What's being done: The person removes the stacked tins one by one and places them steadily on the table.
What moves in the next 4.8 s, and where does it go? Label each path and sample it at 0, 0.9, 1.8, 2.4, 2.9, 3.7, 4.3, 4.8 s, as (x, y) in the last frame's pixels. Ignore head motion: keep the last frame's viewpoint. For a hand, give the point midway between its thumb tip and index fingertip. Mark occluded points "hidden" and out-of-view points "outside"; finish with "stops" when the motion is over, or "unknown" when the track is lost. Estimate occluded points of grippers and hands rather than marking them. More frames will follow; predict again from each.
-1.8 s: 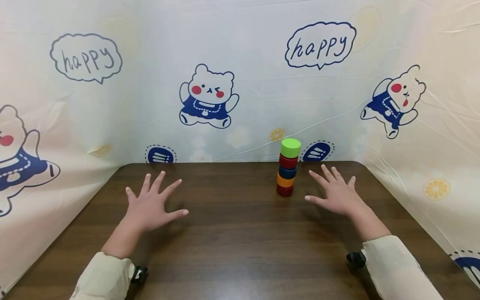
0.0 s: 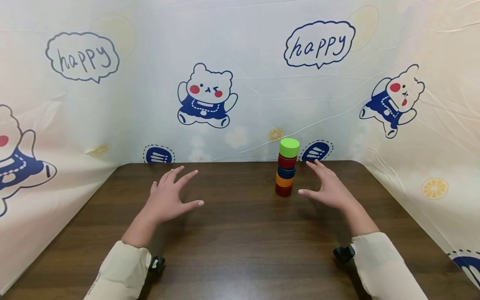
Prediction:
left hand: (192, 186) (202, 185) (213, 182) (224, 182) (234, 181) (247, 178) (254, 174) (262, 169)
right hand: (296, 177) (289, 170) (285, 165) stops

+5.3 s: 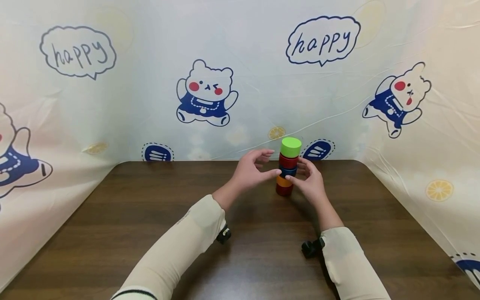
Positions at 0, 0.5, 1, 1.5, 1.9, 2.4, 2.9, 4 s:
green round tin: (291, 147) (291, 147) (291, 147) (291, 147) (291, 147) (292, 147) (290, 145) (276, 146)
left hand: (271, 161) (279, 157) (280, 148) (280, 145) (283, 144) (284, 145) (282, 144) (268, 145)

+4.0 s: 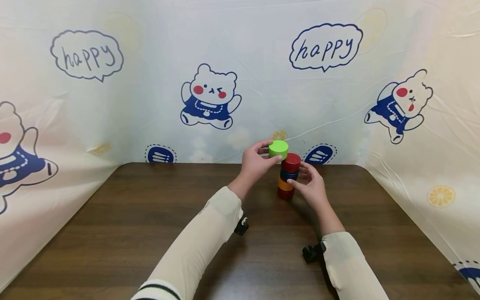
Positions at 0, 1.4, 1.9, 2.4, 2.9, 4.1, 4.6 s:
green round tin: (278, 149) (268, 161) (264, 166) (259, 170) (253, 177) (251, 184) (252, 187)
left hand: (270, 148) (260, 161) (257, 166) (251, 171) (246, 178) (242, 185) (243, 181)

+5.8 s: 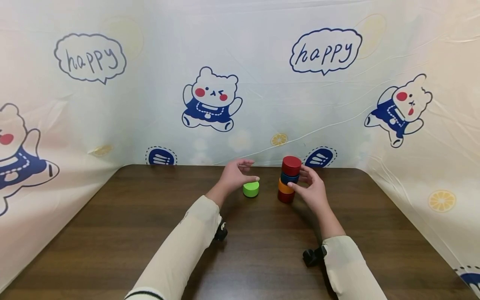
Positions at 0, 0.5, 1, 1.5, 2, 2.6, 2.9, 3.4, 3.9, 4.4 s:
red round tin: (291, 165) (291, 165) (291, 165) (291, 165) (291, 165) (289, 164) (286, 164) (279, 165) (274, 170) (265, 174)
left hand: (250, 171) (261, 166) (266, 166) (278, 165) (283, 162) (283, 163) (279, 163) (273, 163) (267, 168) (258, 173)

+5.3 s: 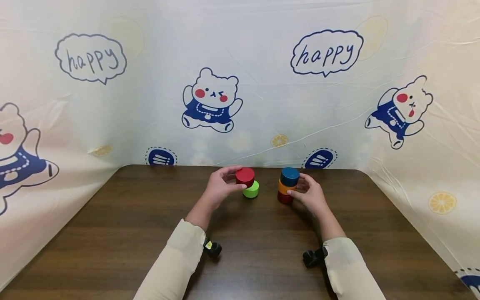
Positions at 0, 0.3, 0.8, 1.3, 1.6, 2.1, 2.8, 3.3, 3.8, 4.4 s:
red round tin: (245, 177) (241, 177) (235, 179) (231, 183) (229, 187) stops
left hand: (237, 176) (233, 176) (227, 179) (223, 183) (222, 187) (221, 189) (223, 182) (224, 179) (227, 178) (239, 180)

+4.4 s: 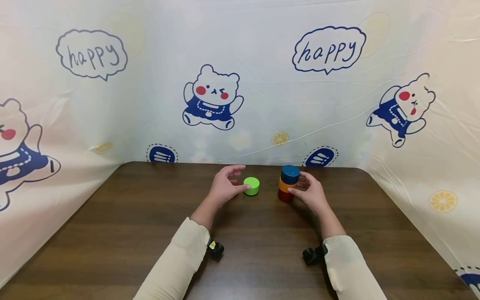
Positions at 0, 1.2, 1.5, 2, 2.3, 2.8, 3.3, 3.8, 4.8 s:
left hand: (240, 177) (266, 180) (270, 176) (276, 172) (281, 171) (285, 172) (284, 172) (280, 172) (274, 174)

